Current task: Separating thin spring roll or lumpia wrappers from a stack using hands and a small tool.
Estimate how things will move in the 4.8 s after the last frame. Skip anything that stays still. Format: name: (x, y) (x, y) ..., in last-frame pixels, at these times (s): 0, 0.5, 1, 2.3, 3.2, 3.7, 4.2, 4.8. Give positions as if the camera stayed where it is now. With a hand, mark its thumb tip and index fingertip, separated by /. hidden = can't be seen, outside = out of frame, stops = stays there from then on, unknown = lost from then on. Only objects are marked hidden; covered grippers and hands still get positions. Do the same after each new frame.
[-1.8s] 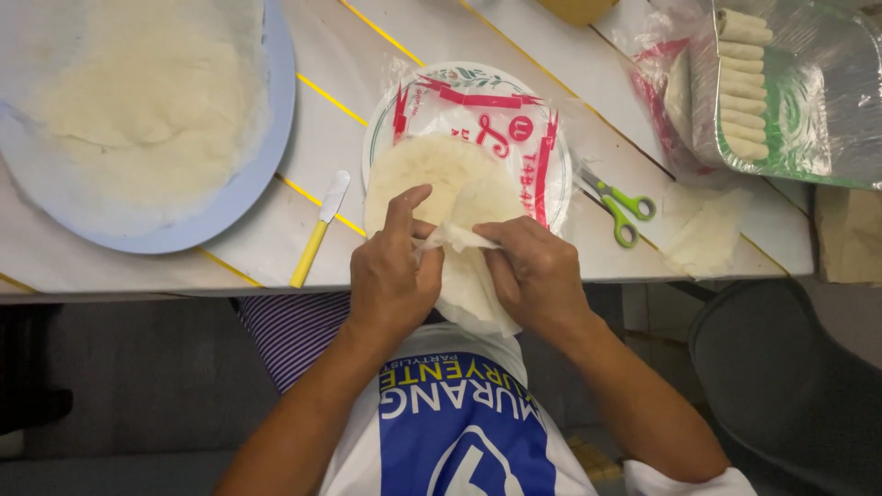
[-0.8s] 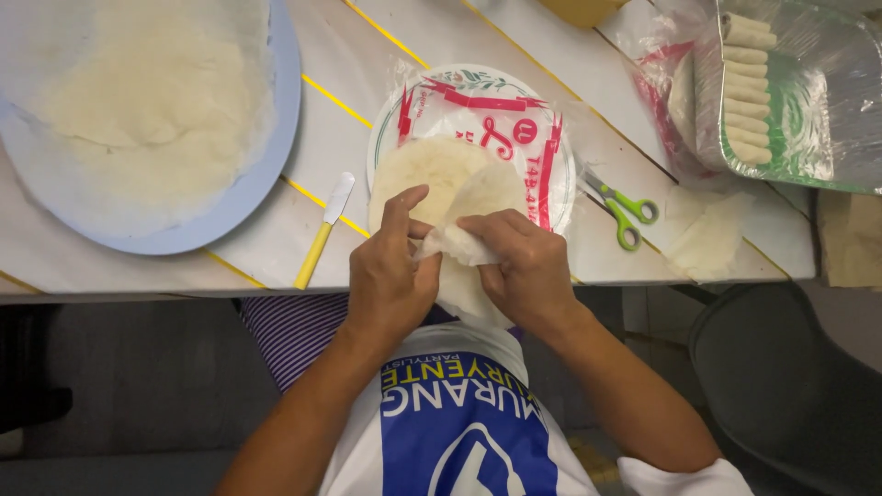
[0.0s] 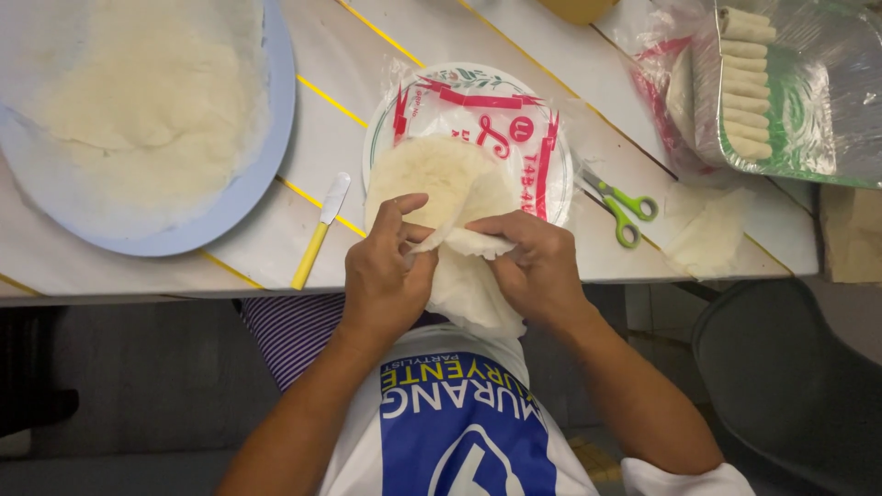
thin round lumpia wrapper: (466, 258) (460, 262) (455, 256) (471, 257) (470, 247) (475, 255) (477, 238) (491, 253)
left hand: (422, 245)/(423, 196) (438, 237)/(430, 191) (435, 242)/(429, 193) (434, 245)/(443, 200) (453, 241)/(457, 196) (438, 239)/(444, 195) (452, 238)/(456, 196) (449, 239)/(457, 202)
right hand: (484, 239)/(470, 226) (466, 245)/(459, 239) (454, 245)/(454, 239) (485, 246)/(478, 234) (476, 245)/(475, 231) (491, 237)/(481, 229) (483, 246)/(472, 238) (509, 230)/(504, 216)

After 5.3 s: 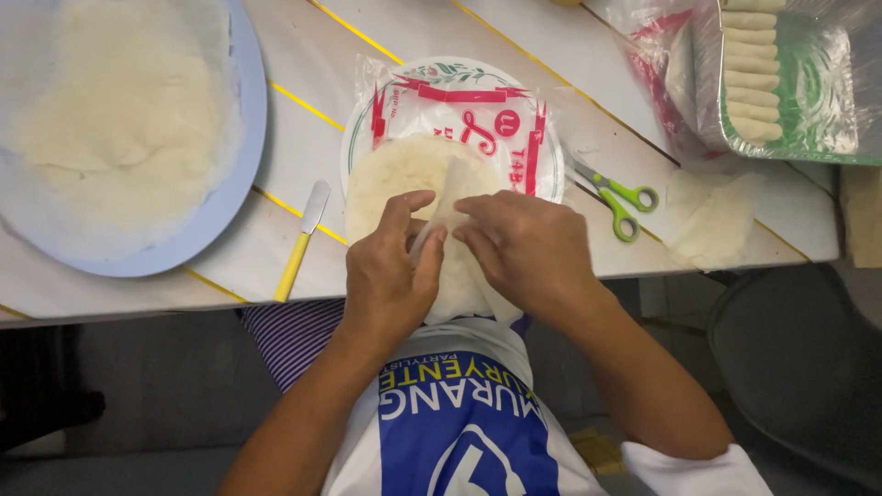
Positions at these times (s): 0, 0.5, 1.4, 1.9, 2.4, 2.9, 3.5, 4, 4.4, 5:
thin round lumpia wrapper: (455, 248) (440, 235) (440, 251) (446, 255) (448, 259) (455, 259) (460, 259) (452, 265) (453, 262) (461, 269)
left hand: (434, 231)/(429, 196) (420, 231)/(418, 191) (418, 237)/(425, 202) (423, 243)/(427, 202) (425, 243)/(425, 201) (433, 249)/(435, 198) (436, 249)/(437, 211) (434, 245)/(435, 207) (433, 246)/(434, 209) (438, 248)/(438, 217)
right hand: (465, 228)/(456, 205) (446, 235)/(430, 230) (449, 242)/(434, 233) (459, 246)/(433, 228) (461, 242)/(445, 217) (470, 247)/(459, 230) (480, 239)/(467, 225) (454, 235)/(448, 226) (460, 231)/(448, 227) (457, 245)/(450, 226)

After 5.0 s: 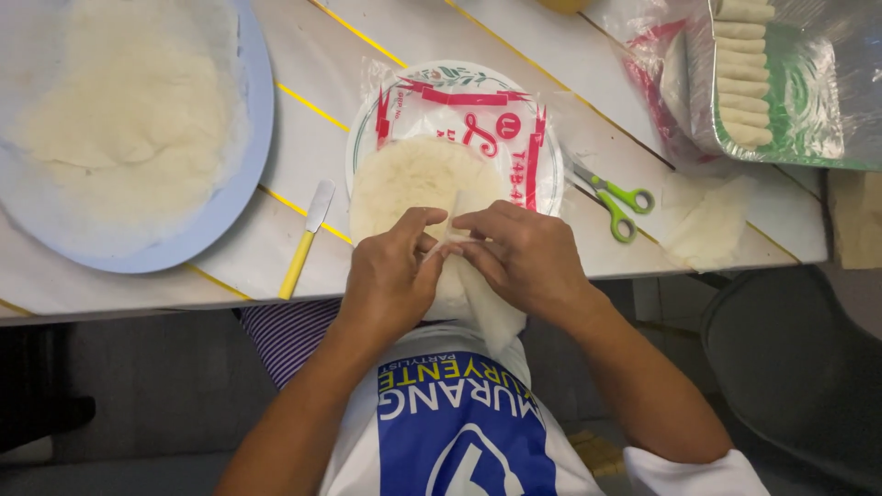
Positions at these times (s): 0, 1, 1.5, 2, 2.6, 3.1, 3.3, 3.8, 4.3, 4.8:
thin round lumpia wrapper: (466, 267) (456, 264) (455, 269) (457, 264) (454, 262) (469, 269) (470, 269) (468, 259) (454, 233) (446, 231)
left hand: (443, 247)/(444, 216) (433, 244)/(438, 209) (435, 244)/(437, 204) (433, 245)/(433, 208) (431, 239)/(434, 207) (425, 229)/(431, 205) (430, 228)/(436, 203) (442, 235)/(437, 194) (418, 229)/(399, 178) (433, 240)/(439, 196)
right hand: (463, 243)/(456, 225) (461, 234)/(456, 221) (450, 229)/(449, 224) (458, 224)/(457, 217) (456, 224)/(455, 217) (453, 223)/(445, 216) (450, 234)/(449, 219) (459, 227)/(454, 211) (474, 216)/(479, 182) (446, 230)/(441, 197)

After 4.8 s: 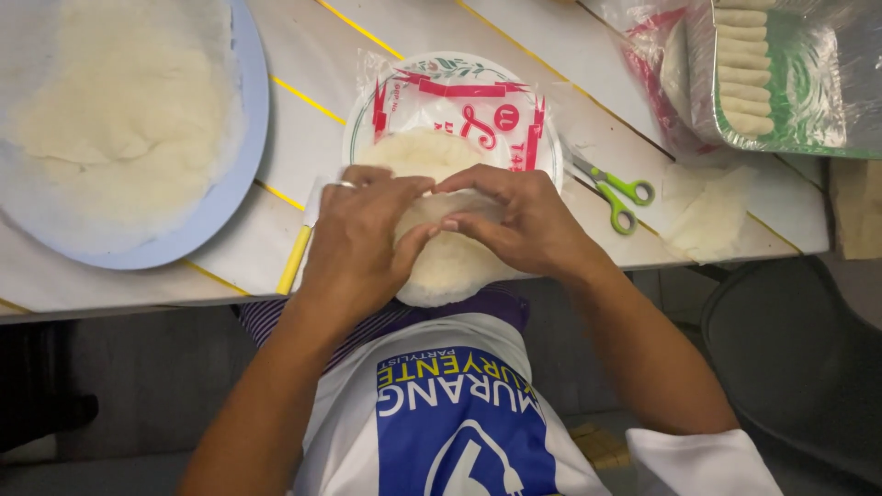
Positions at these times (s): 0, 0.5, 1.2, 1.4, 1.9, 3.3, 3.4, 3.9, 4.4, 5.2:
yellow-handled small knife: (302, 240) (302, 232) (302, 222) (300, 213) (337, 213) (421, 225) (423, 224) (425, 226) (422, 217) (342, 211)
thin round lumpia wrapper: (444, 223) (441, 194) (440, 174) (440, 175) (437, 177) (432, 171) (433, 170) (442, 163) (445, 166) (432, 183)
left hand: (431, 232)/(436, 187) (410, 192)/(406, 173) (313, 227)/(301, 214) (296, 218)/(292, 212) (332, 212)/(329, 206) (407, 235)/(422, 238) (404, 233)/(422, 235) (402, 237)/(420, 232) (401, 231)/(416, 228) (350, 218)/(341, 170)
right hand: (444, 222)/(439, 188) (467, 210)/(463, 193) (465, 198)/(460, 184) (465, 197)/(460, 183) (460, 201)/(456, 189) (463, 188)/(461, 184) (464, 189)/(461, 182) (469, 174)/(466, 165) (473, 154)/(470, 150) (463, 178)/(449, 167)

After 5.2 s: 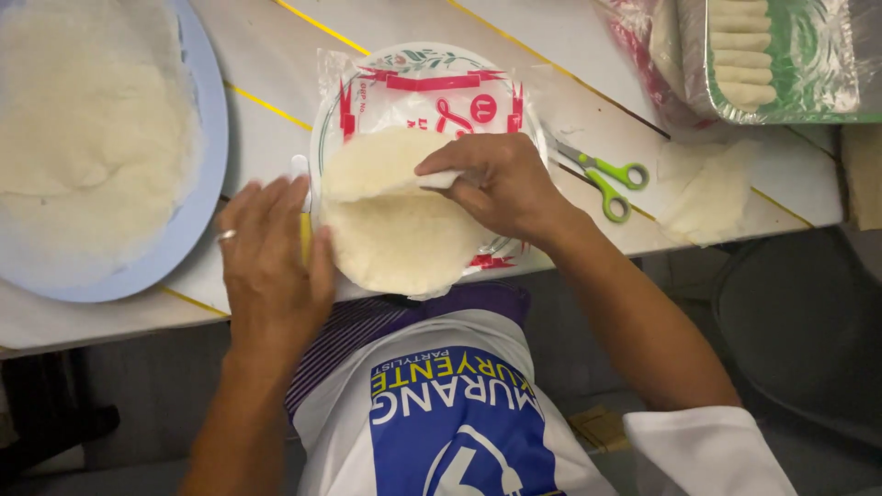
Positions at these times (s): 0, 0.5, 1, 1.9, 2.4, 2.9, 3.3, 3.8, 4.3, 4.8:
yellow-handled small knife: (305, 227) hidden hidden (345, 269) stops
thin round lumpia wrapper: (407, 186) (448, 195) (453, 178) (432, 188) (429, 182) (427, 188) (436, 180) (438, 186) (431, 191) (450, 197)
left hand: (321, 231)/(304, 182) (428, 172)/(419, 146) (438, 177)/(415, 149) (400, 149)/(401, 145) (415, 155)/(414, 147) (393, 150)/(404, 148) (432, 161)/(433, 149) (421, 156)/(419, 145) (397, 154)/(398, 140) (443, 174)/(451, 155)
right hand: (439, 178)/(423, 168) (475, 195)/(551, 120) (465, 169)/(482, 146) (456, 159)/(462, 158) (456, 156)/(454, 149) (471, 156)/(465, 152) (463, 148)/(467, 123) (469, 130)/(460, 129) (485, 134)/(473, 131) (474, 133)/(467, 126)

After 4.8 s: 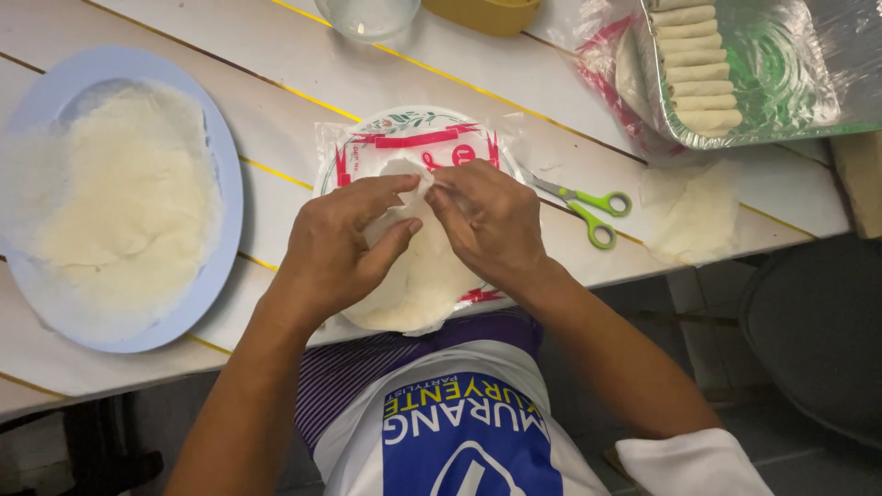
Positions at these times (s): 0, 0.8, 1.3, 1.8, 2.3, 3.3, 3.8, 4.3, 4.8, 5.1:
thin round lumpia wrapper: (419, 241) (409, 240) (420, 240) (411, 235) (417, 239) (376, 237) (370, 228) (361, 222) (356, 218) (350, 217)
thin round lumpia wrapper: hidden hidden hidden hidden hidden (461, 250) (461, 243) (461, 237) (461, 232) (462, 228)
left hand: (408, 222)/(414, 206) (411, 211)/(401, 191) (416, 209)/(419, 208) (383, 198)/(385, 203) (396, 208)/(401, 212) (355, 189)/(355, 200) (332, 183)/(336, 199) (320, 184)/(322, 199) (309, 184)/(312, 200) (299, 185)/(303, 201)
right hand: (435, 185)/(430, 179) (438, 190)/(431, 191) (441, 185)/(430, 180) (450, 178)/(442, 179) (432, 191)/(439, 168) (445, 206)/(456, 201) (458, 204)/(469, 202) (461, 200)/(478, 200) (468, 199)/(483, 198) (469, 195)/(484, 194)

